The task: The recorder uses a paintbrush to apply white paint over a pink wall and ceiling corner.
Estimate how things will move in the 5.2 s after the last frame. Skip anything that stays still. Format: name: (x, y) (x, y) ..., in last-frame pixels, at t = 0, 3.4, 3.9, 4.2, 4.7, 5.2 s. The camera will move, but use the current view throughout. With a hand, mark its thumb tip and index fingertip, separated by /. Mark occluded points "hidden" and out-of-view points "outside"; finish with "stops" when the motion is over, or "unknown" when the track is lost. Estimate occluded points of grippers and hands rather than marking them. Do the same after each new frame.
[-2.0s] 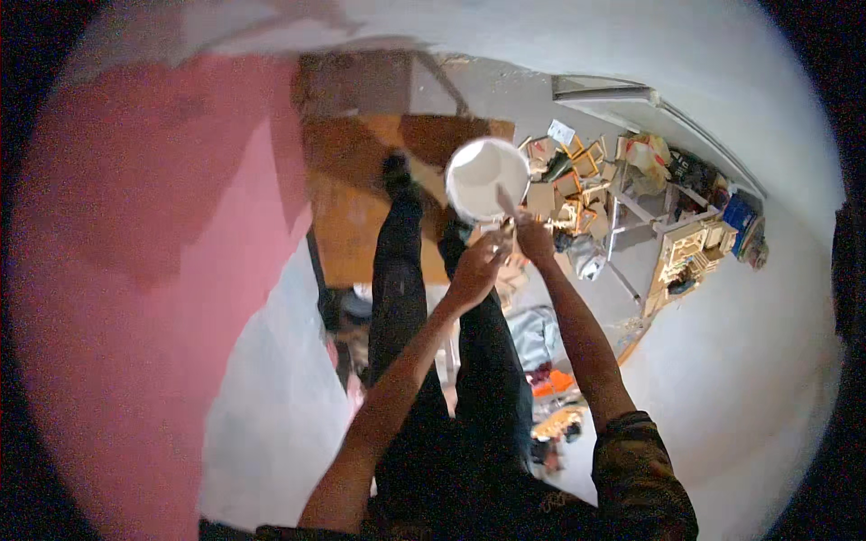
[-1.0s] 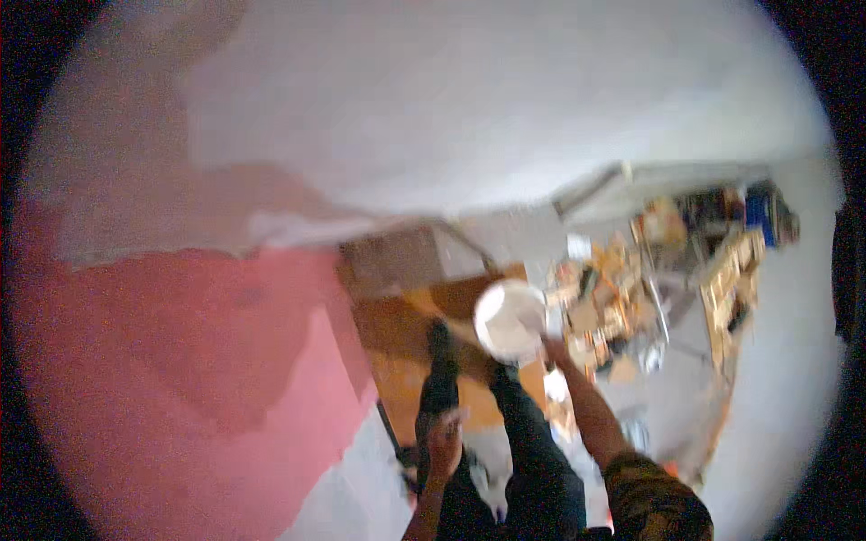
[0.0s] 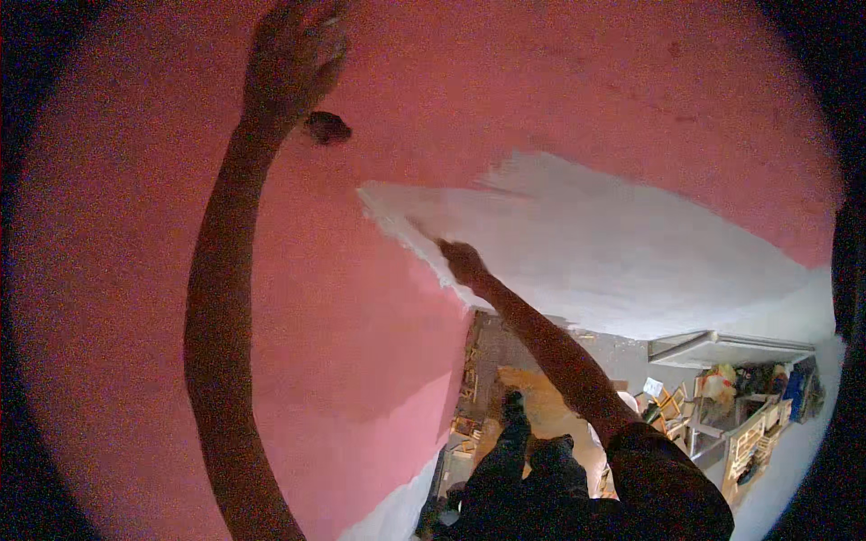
paintbrush: (426, 231) (663, 255) (431, 222) (402, 188) (598, 225) (352, 180)
left hand: (344, 34)/outside (410, 23)/outside (416, 20)/outside (414, 33)/(412, 0) (413, 25)/outside (419, 25)/outside
right hand: (437, 246)/(443, 259) (643, 277)/(645, 273) (428, 241)/(435, 228) (409, 220)/(411, 212) (589, 257)/(577, 259) (365, 200)/(358, 203)

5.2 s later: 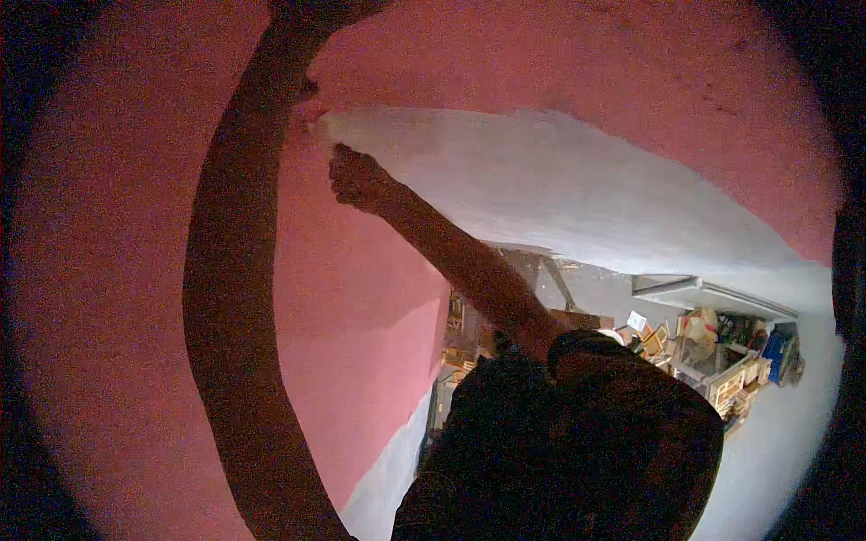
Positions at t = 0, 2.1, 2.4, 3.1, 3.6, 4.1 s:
paintbrush: (325, 135) (417, 172) (588, 205) (303, 169) (419, 139) (405, 127)
right hand: (343, 156)/(335, 160) (432, 189)/(424, 199) (575, 226)/(567, 228) (316, 186)/(310, 192) (402, 168)/(397, 168) (431, 171)/(426, 148)

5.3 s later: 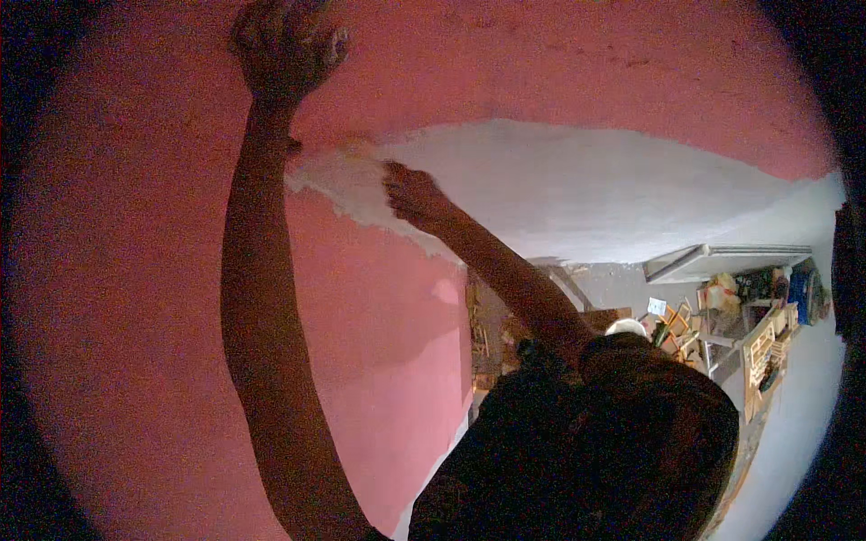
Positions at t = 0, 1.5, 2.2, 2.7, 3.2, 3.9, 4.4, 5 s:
paintbrush: (368, 154) (582, 157) (305, 176) (629, 147) (689, 393) (633, 387) (606, 353) (652, 369)
left hand: (356, 10)/outside (356, 7)/outside (359, 10)/outside (353, 7)/outside (447, 197)/(434, 188) (593, 348)/(586, 341) (598, 378)/(594, 367) (606, 346)/(605, 334)
right hand: (400, 186)/(392, 169) (567, 191)/(555, 179) (314, 180)/(314, 189) (656, 179)/(642, 166) (682, 375)/(672, 384) (632, 396)/(635, 398) (607, 355)/(606, 360) (629, 367)/(627, 368)

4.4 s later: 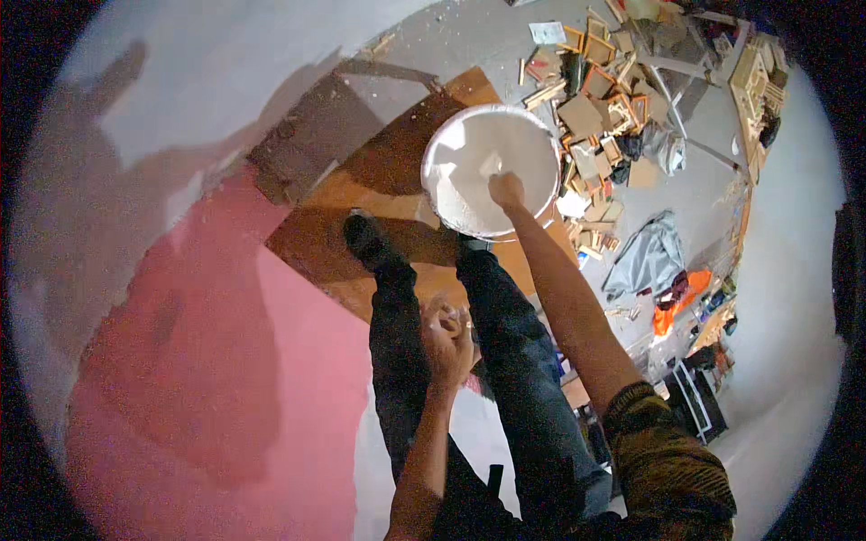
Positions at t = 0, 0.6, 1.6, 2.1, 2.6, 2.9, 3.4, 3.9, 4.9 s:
paintbrush: (495, 168) (611, 180) hidden hidden hidden hidden hidden hidden hidden
left hand: (469, 308)/(447, 286) (375, 365)/(346, 332) unknown
right hand: (498, 173)/(503, 179) (554, 198)/(551, 196) unknown

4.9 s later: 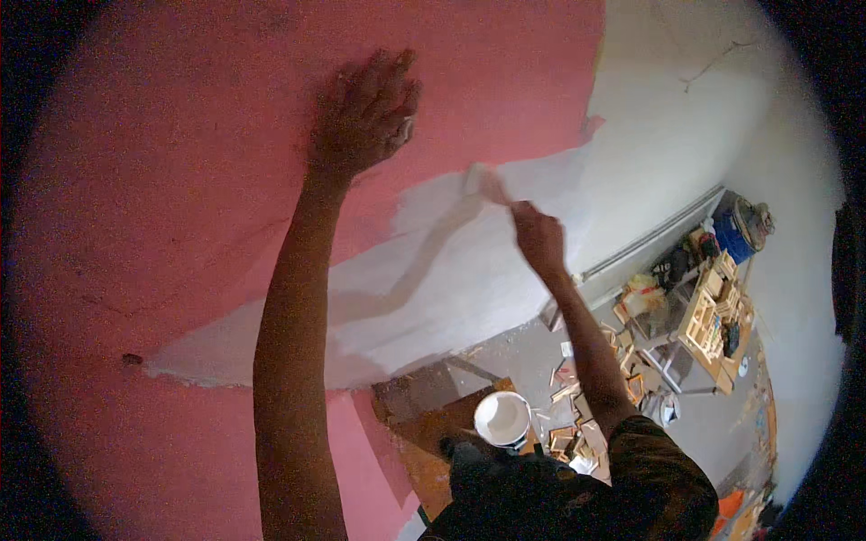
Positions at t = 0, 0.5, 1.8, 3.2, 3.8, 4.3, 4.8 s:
paintbrush: (492, 189) (523, 183) (467, 209) (443, 213) (437, 213) (434, 221) (611, 417)
left hand: (407, 109)/(413, 80) (410, 105)/(415, 76) (408, 97)/(419, 64) (293, 150)/(283, 114) (300, 155)/(289, 121) (274, 164)/(259, 130) (285, 176)/(276, 147)
right hand: (515, 213)/(514, 213) (535, 214)/(536, 213) (475, 243)/(480, 237) (459, 240)/(469, 247) (444, 240)/(454, 247) (452, 246)/(464, 251) (600, 426)/(599, 430)

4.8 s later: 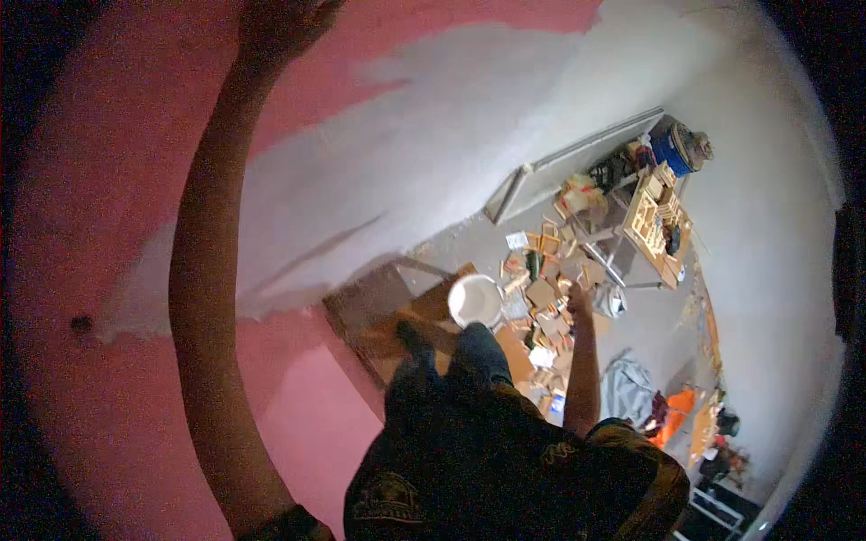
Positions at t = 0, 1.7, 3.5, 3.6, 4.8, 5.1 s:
paintbrush: (575, 275) (451, 298) (464, 66) (472, 64) (442, 101) (244, 222)
left hand: outside (383, 299)/(385, 297) unknown
right hand: (568, 283)/(566, 289) (454, 299)/(454, 302) (480, 86)/(488, 95) (491, 86)/(499, 96) (444, 130)/(454, 136) (278, 239)/(286, 232)

